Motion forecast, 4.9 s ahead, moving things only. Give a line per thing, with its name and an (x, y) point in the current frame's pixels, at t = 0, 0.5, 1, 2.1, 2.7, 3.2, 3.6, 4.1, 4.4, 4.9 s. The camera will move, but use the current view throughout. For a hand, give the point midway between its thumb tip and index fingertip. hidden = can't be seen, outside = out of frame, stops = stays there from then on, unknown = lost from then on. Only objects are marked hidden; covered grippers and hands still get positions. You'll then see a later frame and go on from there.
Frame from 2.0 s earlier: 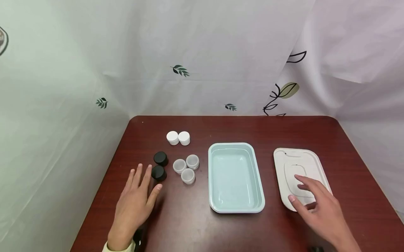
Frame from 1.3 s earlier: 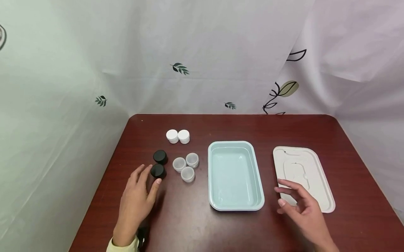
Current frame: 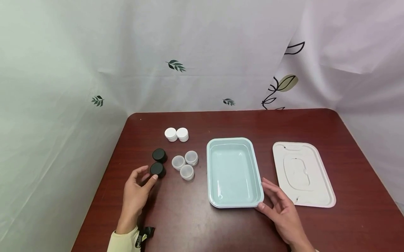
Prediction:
small black jar: (158, 170) (158, 170) (158, 169) (157, 167) (197, 161) (228, 153) (238, 150) stops
left hand: (147, 173) (149, 171) (150, 170) (149, 168) (192, 162) (223, 151) (235, 149) (236, 151) (236, 150) (231, 145)
right hand: (259, 197) (255, 197) (255, 194) (254, 191) stops

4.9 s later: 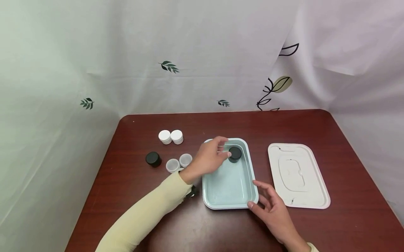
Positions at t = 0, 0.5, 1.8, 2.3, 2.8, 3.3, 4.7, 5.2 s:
small black jar: (153, 159) (153, 159) (154, 159) (152, 158) (158, 151) (198, 148) (239, 167) (238, 167)
left hand: (227, 147) (182, 144) (144, 159) (142, 157) (149, 150) (191, 147) (234, 166) (233, 165)

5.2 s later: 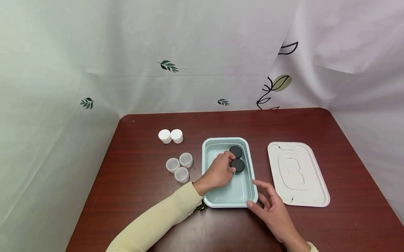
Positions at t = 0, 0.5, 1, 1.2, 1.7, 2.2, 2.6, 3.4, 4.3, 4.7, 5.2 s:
small clear plastic jar: (172, 165) (172, 165) (172, 165) (172, 165) (172, 165) (172, 165) (165, 161) (193, 156) (238, 175) (239, 177) (239, 179)
left hand: (233, 164) (230, 160) (191, 148) (173, 151) (165, 164) (167, 166) (159, 161) (188, 155) (236, 174) (236, 177) (237, 180)

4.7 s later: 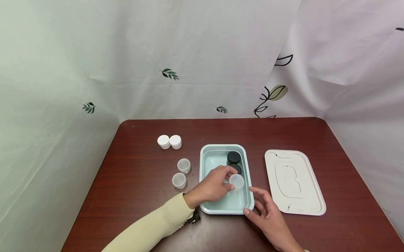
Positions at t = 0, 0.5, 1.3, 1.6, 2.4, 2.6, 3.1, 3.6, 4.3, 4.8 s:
small clear plastic jar: (179, 181) (179, 181) (179, 181) (179, 180) (180, 180) (180, 180) (179, 180) (178, 178) (207, 177) (230, 190)
left hand: (234, 183) (234, 185) (223, 174) (196, 164) (172, 177) (174, 179) (175, 181) (174, 178) (204, 178) (229, 192)

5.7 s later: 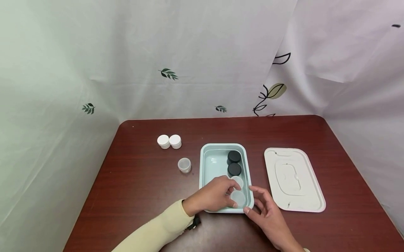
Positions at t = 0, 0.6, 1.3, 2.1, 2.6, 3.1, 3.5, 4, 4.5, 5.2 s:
small clear plastic jar: (184, 165) (184, 165) (184, 165) (184, 165) (184, 165) (184, 164) (183, 154) (205, 152) (215, 155) (221, 160)
left hand: (237, 201) (236, 201) (228, 187) (180, 159) (180, 165) (181, 163) (180, 153) (202, 151) (213, 153) (216, 162)

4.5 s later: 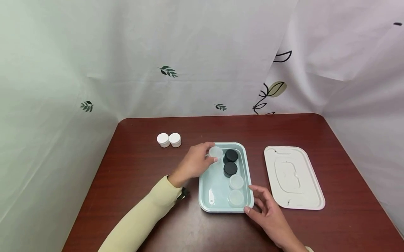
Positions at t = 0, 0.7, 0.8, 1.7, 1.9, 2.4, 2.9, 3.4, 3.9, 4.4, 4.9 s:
small clear plastic jar: (216, 153) (221, 159) (222, 159) (223, 157) (223, 157) (219, 158) stops
left hand: (214, 152) (216, 160) (215, 160) (217, 157) (218, 157) (203, 142) (172, 133) (152, 137) (157, 139) (158, 140) (155, 138)

